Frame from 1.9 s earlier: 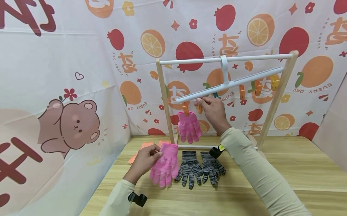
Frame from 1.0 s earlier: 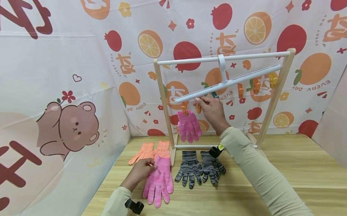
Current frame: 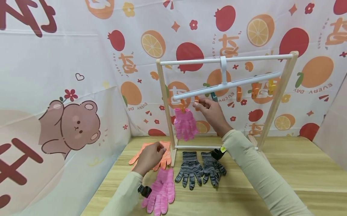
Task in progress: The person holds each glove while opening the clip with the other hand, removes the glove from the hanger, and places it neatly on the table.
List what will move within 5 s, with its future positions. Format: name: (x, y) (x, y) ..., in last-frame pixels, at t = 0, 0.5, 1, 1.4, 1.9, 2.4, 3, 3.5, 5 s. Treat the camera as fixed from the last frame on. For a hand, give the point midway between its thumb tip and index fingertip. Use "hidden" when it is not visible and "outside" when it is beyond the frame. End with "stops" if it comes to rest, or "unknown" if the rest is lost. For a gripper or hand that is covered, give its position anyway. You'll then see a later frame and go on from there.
pink knit glove: (185, 124) (185, 124) (188, 125) (191, 125) (192, 127) (189, 129) (188, 132) (186, 136) (174, 142)
left hand: (156, 151) (159, 129) (169, 121) (171, 122) (172, 123) (172, 124) (172, 126) (170, 130) (158, 136)
right hand: (185, 102) (186, 107) (185, 112) (182, 114) (175, 109) (172, 106) (173, 106) (174, 106) (177, 108)

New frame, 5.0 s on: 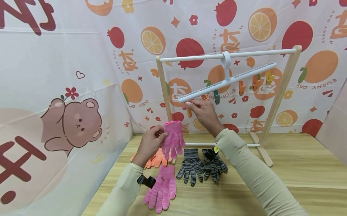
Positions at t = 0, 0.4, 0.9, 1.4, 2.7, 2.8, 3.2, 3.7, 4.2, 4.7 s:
pink knit glove: (173, 139) (170, 141) (162, 144) (158, 145) (143, 165) (142, 167) (139, 174) (136, 180) (131, 188) (133, 189)
left hand: (159, 133) (155, 134) (148, 137) (143, 139) (128, 157) (128, 159) (126, 166) (122, 172) (120, 179) (123, 175)

